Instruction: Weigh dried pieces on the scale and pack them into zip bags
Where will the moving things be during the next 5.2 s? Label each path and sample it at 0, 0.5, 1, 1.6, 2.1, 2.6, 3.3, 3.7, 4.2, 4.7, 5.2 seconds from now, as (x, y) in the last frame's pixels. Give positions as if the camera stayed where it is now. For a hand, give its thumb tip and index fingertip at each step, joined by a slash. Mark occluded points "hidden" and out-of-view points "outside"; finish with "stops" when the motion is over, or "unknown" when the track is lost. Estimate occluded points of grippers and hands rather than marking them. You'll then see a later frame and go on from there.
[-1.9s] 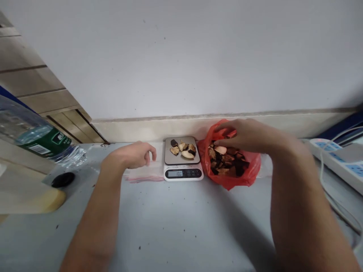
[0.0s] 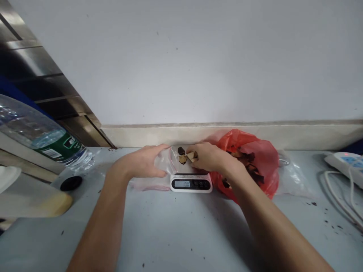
handful of dried brown slices: (187, 156) (183, 143) (176, 152) (189, 149) (197, 148) (168, 161) (199, 169) (200, 168) (196, 172) (185, 171) (184, 170)
clear zip bag: (165, 161) (175, 159) (165, 158) (156, 159) (165, 161) (172, 153) (190, 155) (191, 157) (191, 164) (185, 161) (188, 156)
left hand: (162, 175)/(167, 148) (181, 173)/(177, 152) (177, 166)/(171, 145) (164, 162)/(159, 138) (170, 170)/(170, 150) (181, 163)/(179, 133) (184, 146)/(179, 138) (181, 141)/(179, 147) (187, 146)/(189, 155) (173, 141)/(173, 152) (166, 137)/(166, 147)
right hand: (197, 161)/(184, 161) (179, 149)/(174, 145) (178, 145)/(165, 126) (184, 159)/(179, 164) (195, 154)/(193, 153) (195, 141)/(179, 130) (192, 142)/(215, 144) (194, 143)/(215, 144) (189, 147)/(194, 153) (192, 145)/(196, 149) (208, 143)/(213, 146)

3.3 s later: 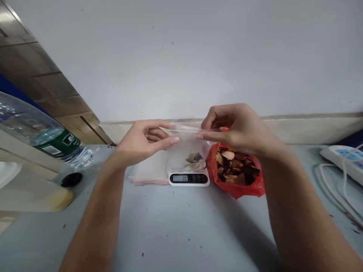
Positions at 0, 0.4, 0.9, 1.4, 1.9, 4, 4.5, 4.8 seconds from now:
handful of dried brown slices: (195, 161) (195, 159) (191, 164) (181, 163) (180, 162) hidden hidden hidden
clear zip bag: (187, 148) (188, 150) (187, 156) (182, 154) (185, 150) hidden hidden hidden
left hand: (181, 139)/(176, 133) (177, 135)/(176, 141) (184, 139)/(185, 148) (170, 135)/(170, 146) (163, 131)/(164, 141) (218, 158)/(217, 162) (216, 157)/(217, 160) (215, 157)/(216, 161)
right hand: (188, 135)/(210, 136) (190, 136)/(210, 137) (185, 140)/(190, 146) (188, 138)/(192, 143) (204, 136)/(209, 140) (231, 176)/(221, 163) (236, 166)/(221, 159) (232, 166)/(218, 163)

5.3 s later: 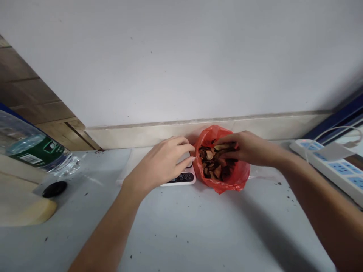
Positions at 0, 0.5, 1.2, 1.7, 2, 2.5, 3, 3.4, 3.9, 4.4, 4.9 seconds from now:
handful of dried brown slices: (222, 148) (177, 138) (170, 155) (174, 156) (174, 156) (174, 156) (174, 156) (174, 156) (170, 156) (170, 150) (168, 154)
left hand: (189, 155)/(195, 156) (151, 157)/(152, 151) (156, 163)/(158, 157) (149, 172)/(148, 164) (137, 186)/(146, 172) (158, 163)/(152, 165) (159, 163)/(155, 166) (147, 151)/(145, 156) (144, 152)/(142, 156) (165, 152)/(160, 152) (129, 174)/(138, 173)
right hand: (221, 153)/(213, 152) (176, 144)/(174, 142) (174, 150)/(170, 153) (176, 142)/(177, 147) (178, 140)/(178, 143) (181, 144)/(180, 143) (178, 144)/(179, 145) (187, 149)/(185, 149) (177, 158)/(172, 161) (176, 147)/(174, 150) (188, 152)/(182, 153)

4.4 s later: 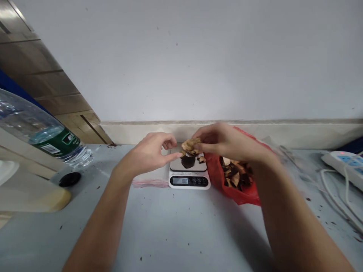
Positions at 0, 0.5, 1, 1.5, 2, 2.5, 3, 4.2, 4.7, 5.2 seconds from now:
handful of dried brown slices: (190, 152) (188, 157) (188, 157) (188, 157) (186, 156) (188, 149) (178, 152) hidden (158, 166) (180, 171)
clear zip bag: hidden (150, 168) (157, 157) (175, 147) (164, 154) (170, 156) (170, 151) (160, 158) (165, 152) (178, 154)
left hand: (181, 153)/(175, 152) (142, 172)/(150, 172) (166, 143)/(156, 132) (184, 166)/(182, 123) (167, 166)/(170, 142) (172, 171)/(177, 155) (180, 165)/(182, 148) (165, 168)/(165, 157) (177, 162)/(178, 137) (169, 141)/(170, 139)
right hand: (195, 149)/(192, 152) (205, 155)/(198, 155) (170, 147)/(168, 150) (178, 146)/(176, 142) (187, 164)/(184, 158) (193, 156)/(183, 149) (184, 145)/(186, 137) (186, 158)/(181, 164) (189, 141)/(176, 138) (182, 139)/(200, 140)

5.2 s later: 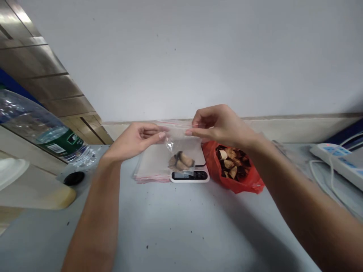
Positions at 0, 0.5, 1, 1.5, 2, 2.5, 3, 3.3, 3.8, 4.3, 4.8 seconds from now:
handful of dried brown slices: (181, 162) (183, 160) (188, 164) (194, 167) (190, 157) (193, 155) (202, 159) (254, 124) (268, 141) stops
clear zip bag: (179, 147) (184, 147) (190, 153) (196, 156) (192, 145) (196, 144) (212, 149) (291, 118) (284, 153) stops
left hand: (170, 136)/(171, 135) (176, 133)/(173, 136) (187, 133)/(188, 141) (197, 133)/(195, 144) (178, 127)/(173, 136) (177, 126)/(174, 137) (224, 128)/(227, 131) (238, 144)/(245, 143) (230, 163)/(228, 166) (221, 157)/(219, 164) (213, 156)/(213, 163)
right hand: (182, 133)/(198, 134) (190, 140)/(211, 141) (187, 135)/(194, 141) (194, 137)/(198, 144) (202, 132)/(206, 137) (212, 131)/(219, 135) (210, 154)/(214, 156) (296, 117)/(275, 113) (271, 160)/(258, 140) (228, 172)/(212, 155) (233, 164)/(214, 161)

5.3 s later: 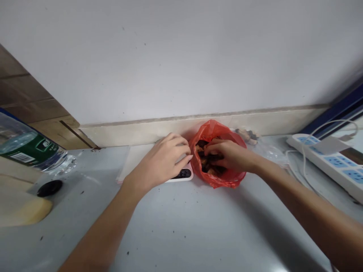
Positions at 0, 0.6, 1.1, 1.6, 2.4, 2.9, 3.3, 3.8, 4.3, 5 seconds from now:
handful of dark dried slices: (211, 156) (225, 144) (217, 150) (176, 136) (165, 150) (165, 152) (165, 152) (165, 152) (165, 152) (169, 151)
clear zip bag: hidden hidden hidden hidden hidden (133, 165) (135, 154) (147, 143) (154, 145) (139, 153)
left hand: (190, 154)/(191, 161) (174, 153)/(175, 158) (175, 156)/(177, 161) (151, 160)/(154, 156) (145, 162)/(146, 158) (126, 176)/(138, 176) (132, 151)/(135, 148) (155, 141)/(150, 121) (159, 162)/(153, 119) (138, 163)/(140, 135)
right hand: (213, 160)/(204, 163) (221, 151)/(224, 148) (217, 155)/(213, 155) (177, 141)/(179, 139) (172, 144)/(167, 141) (181, 148)/(177, 143) (177, 143)/(174, 140) (161, 144)/(163, 147) (152, 140)/(158, 141) (167, 147)/(164, 147)

